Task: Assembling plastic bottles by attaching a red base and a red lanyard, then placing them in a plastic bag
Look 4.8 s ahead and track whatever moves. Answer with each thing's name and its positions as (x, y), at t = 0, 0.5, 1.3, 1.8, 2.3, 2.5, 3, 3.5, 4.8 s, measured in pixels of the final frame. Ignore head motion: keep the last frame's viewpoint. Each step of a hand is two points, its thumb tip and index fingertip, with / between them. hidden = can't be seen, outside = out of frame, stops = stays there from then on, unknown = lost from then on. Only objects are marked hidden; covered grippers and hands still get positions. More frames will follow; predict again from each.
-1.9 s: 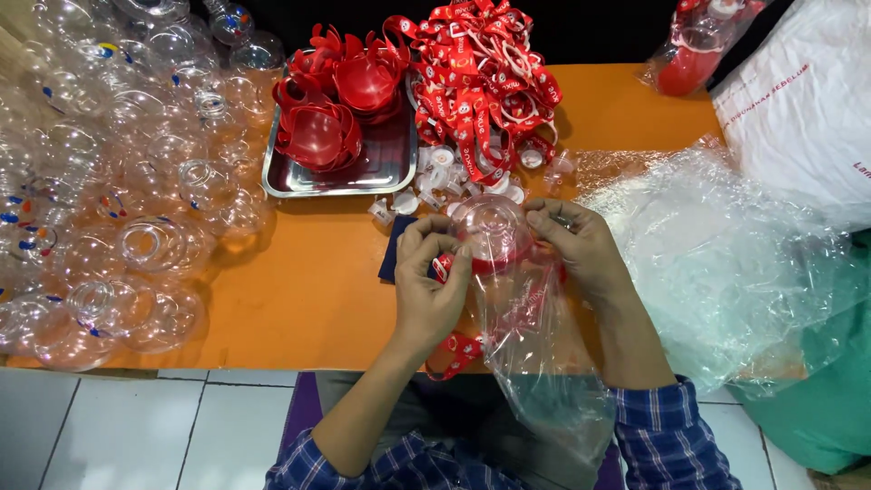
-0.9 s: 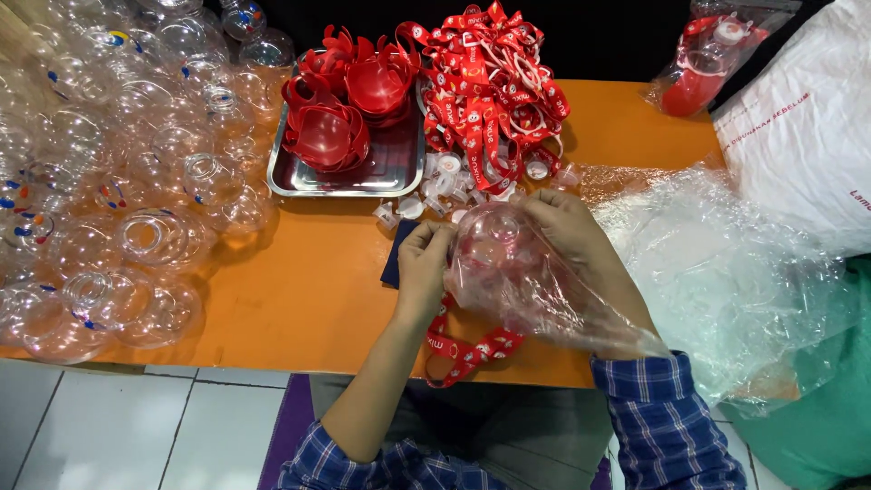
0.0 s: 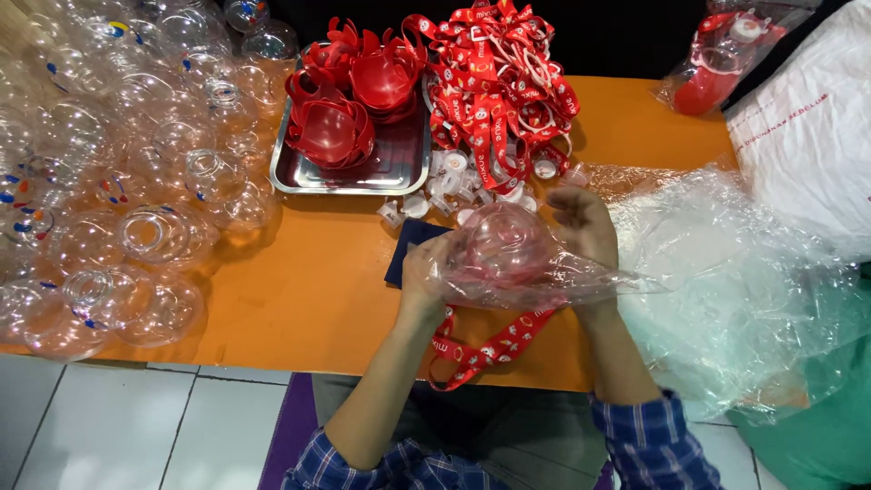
clear plastic bag: (524, 263) (534, 242) (495, 241) (508, 227) (514, 225) (516, 227) (516, 226) (479, 254) (498, 260)
left hand: (466, 239)/(468, 252) (455, 242)/(460, 256) (503, 293)/(492, 271) (502, 283)/(487, 267) (500, 283)/(481, 238) (506, 305)/(463, 222) (505, 282)/(473, 224) (494, 287)/(495, 283) (529, 295)/(471, 210)
right hand: (551, 241)/(550, 195) (543, 237)/(547, 220) (496, 300)/(508, 225) (497, 289)/(521, 220) (494, 285)/(533, 208) (491, 290)/(535, 206) (529, 270)/(533, 219) (490, 274)/(536, 214) (521, 280)/(537, 242)

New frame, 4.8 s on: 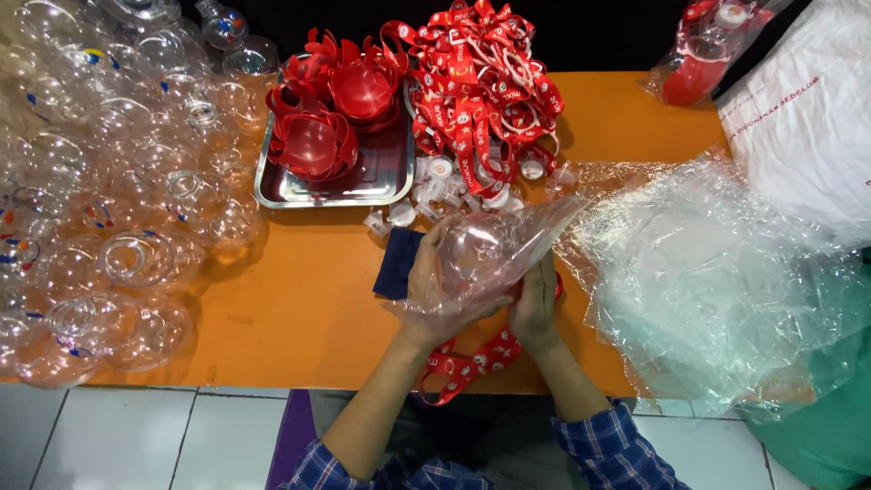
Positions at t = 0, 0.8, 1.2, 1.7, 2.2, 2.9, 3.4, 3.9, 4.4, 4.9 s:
clear bottle with red base: (479, 256) (477, 254) (476, 251) (468, 248) (452, 257) (456, 257) (453, 256) (453, 258) (461, 254) (448, 258)
clear plastic bag: (483, 259) (452, 243) (464, 219) (484, 219) (455, 238) (478, 236) (471, 237) (472, 237) (483, 241) (467, 241)
red printed lanyard: (474, 363) (472, 360) (473, 359) (467, 359) (464, 358) (465, 354) (460, 354) stops
dark blue cloth: (396, 263) (396, 263) (391, 258) (379, 258) (370, 245) stops
left hand: (513, 294)/(450, 209) (508, 295)/(453, 212) (513, 294)/(454, 207) (494, 290)/(445, 219) (476, 294)/(460, 252) (406, 277)/(414, 264) (405, 270)/(415, 271) (401, 262)/(410, 265) (417, 268)/(418, 259) (402, 270)/(406, 270)
right hand: (508, 278)/(524, 238) (519, 261)/(496, 211) (524, 252)/(505, 210) (519, 250)/(491, 222) (504, 228)/(484, 239) (478, 241)/(466, 243) (470, 251)/(459, 250) (466, 253)/(457, 247) (474, 270)/(466, 261) (474, 266)/(469, 255)

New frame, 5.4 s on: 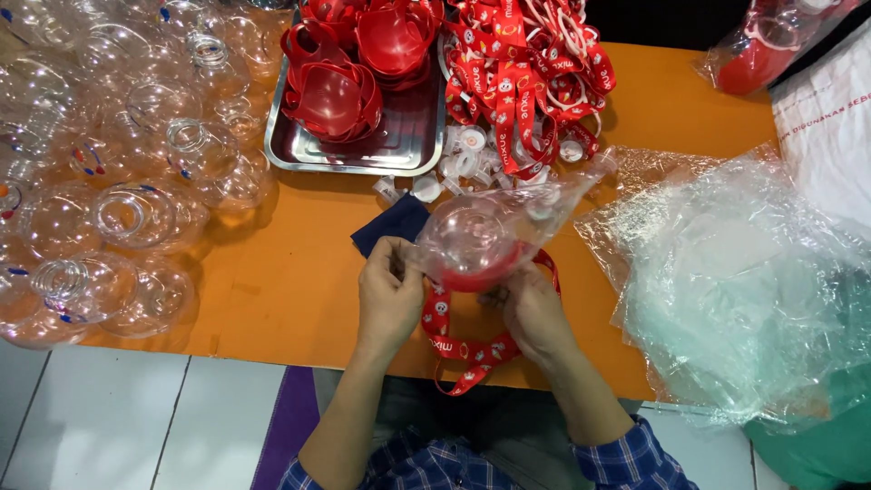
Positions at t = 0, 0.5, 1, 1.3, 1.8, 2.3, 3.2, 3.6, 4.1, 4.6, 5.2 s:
clear bottle with red base: (471, 244) (468, 246) (476, 245) (478, 239) (478, 236) (479, 235) (483, 228) (482, 225) stops
clear plastic bag: (494, 226) (491, 228) (496, 226) (495, 222) (495, 220) (498, 221) (496, 214) (490, 214) (490, 215) (487, 211) (483, 211)
left hand: (410, 260)/(417, 257) (410, 254)/(416, 251) (428, 260)/(422, 238) (435, 265)/(428, 238) (425, 268)/(432, 261) (434, 255)/(435, 252) (436, 246)/(445, 241) (444, 217)/(456, 214) (439, 228)/(446, 222) (438, 226)/(436, 233) (428, 261)/(431, 231)
right hand: (500, 273)/(488, 256) (484, 287)/(489, 271) (474, 290)/(478, 275) (479, 285)/(494, 262) (480, 289)/(478, 286) (469, 283)/(463, 285) (518, 256)/(500, 260) (514, 227)/(506, 238) (511, 216)/(494, 235) (497, 237)/(495, 244) (511, 232)/(499, 242)

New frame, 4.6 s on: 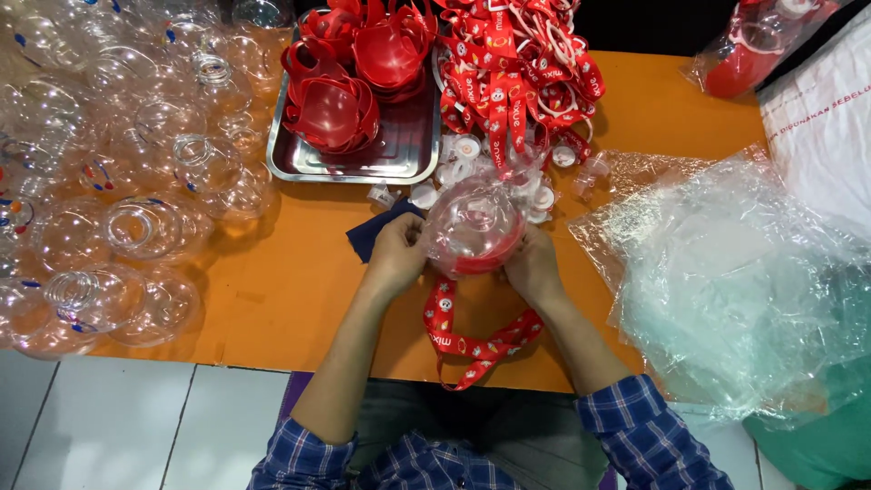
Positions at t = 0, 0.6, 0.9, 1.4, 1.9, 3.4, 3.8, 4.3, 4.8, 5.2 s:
clear bottle with red base: (475, 229) (471, 228) (471, 229) (472, 229) (469, 232) (502, 334) (523, 311) (519, 318) stops
clear plastic bag: (480, 215) (476, 215) (473, 219) (472, 221) (475, 222) (498, 340) (525, 310) (509, 313) stops
red printed lanyard: (476, 347) (474, 341) (472, 339) (471, 329) (469, 328) (492, 268) (510, 226) (457, 265) (548, 184) (537, 271)
left hand: (433, 230)/(432, 237) (424, 265)/(426, 236) (426, 259)/(426, 238) (426, 250)/(418, 238) (460, 293)/(432, 189) (467, 251)/(452, 210) (448, 261)/(440, 244) (430, 252)/(430, 188) (439, 218)/(404, 123) (407, 238)/(437, 147)
right hand: (491, 240)/(489, 246) (505, 235)/(493, 245) (484, 244)/(494, 224) (493, 250)/(499, 232) (473, 284)/(479, 211) (492, 331)/(499, 265) (493, 345)/(506, 278) (585, 322)/(523, 262) (625, 239)/(630, 187) (616, 257)/(620, 242)

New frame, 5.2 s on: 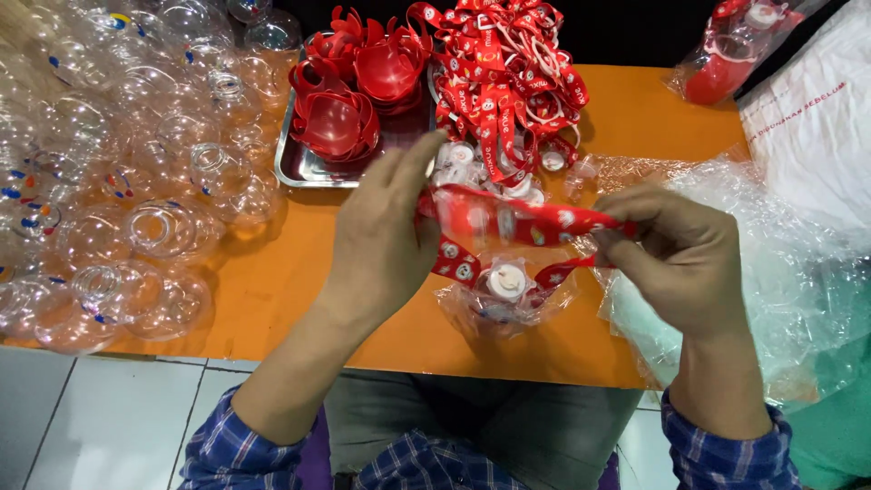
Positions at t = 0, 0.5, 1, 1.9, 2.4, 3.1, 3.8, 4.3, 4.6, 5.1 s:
clear plastic bag: (504, 299) (504, 299) (504, 299) (512, 273) (514, 262) (513, 261) (516, 255) (516, 275) stops
red printed lanyard: (514, 222) (559, 208) (516, 300) (500, 301) (500, 301) (500, 301) (500, 301) (485, 276) (508, 276) (541, 230)
left hand: (408, 222)/(435, 137) (491, 223)/(521, 164) (464, 203)/(478, 182) (489, 237)/(482, 237) (482, 246)/(480, 224) (514, 240)/(506, 212) (491, 225)/(514, 181) (443, 282)/(458, 216) (499, 264)/(499, 169) (482, 247)/(480, 199)
right hand: (599, 239)/(601, 224) (650, 188)/(639, 150) (602, 205)/(558, 202) (541, 244)/(537, 243) (544, 239)/(548, 231) (528, 227)/(530, 212) (547, 215)/(546, 190) (531, 305)/(516, 245) (470, 316)/(538, 217) (574, 175)/(547, 188)

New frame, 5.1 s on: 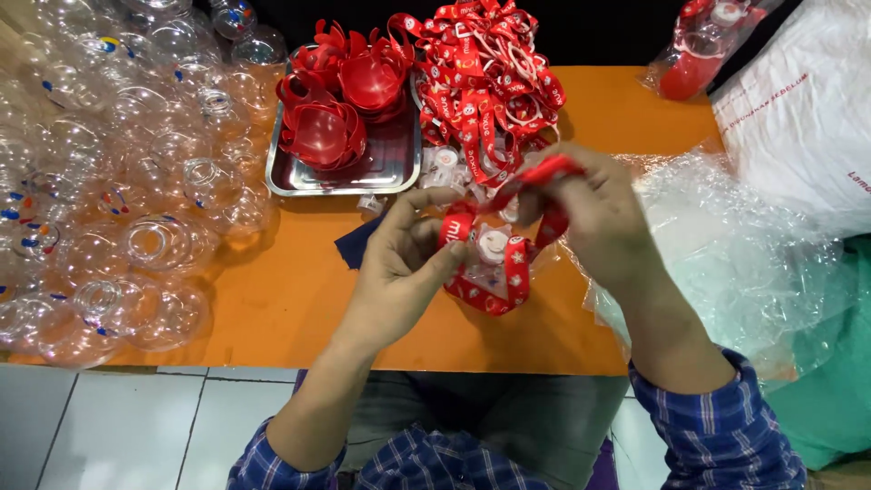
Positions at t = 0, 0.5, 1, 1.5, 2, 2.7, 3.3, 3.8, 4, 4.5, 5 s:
clear plastic bag: (493, 269) (493, 269) (508, 287) (512, 284) (496, 284) (484, 284) stops
red printed lanyard: (504, 225) (545, 181) (572, 154) (574, 153) (600, 164) (559, 178) (524, 154) (524, 138) (533, 149) (537, 133) (538, 140)
left hand: (460, 244)/(457, 200) (502, 189)/(509, 115) (501, 273)/(490, 276) (519, 294)/(524, 262) (465, 251)/(460, 269) (508, 218)/(500, 187) (497, 109)/(503, 98) (527, 124)/(535, 101) (514, 175)/(529, 128) (507, 118)/(561, 84) (528, 180)/(573, 59)
right hand: (542, 173)/(518, 187) (532, 191)/(548, 107) (545, 147)/(557, 56) (532, 159)/(528, 87) (549, 167)/(547, 86) (642, 150)/(607, 84) (544, 200)/(551, 191) (518, 230)/(503, 179) (541, 199)/(525, 166) (534, 195)/(543, 152) (525, 171)/(507, 152)

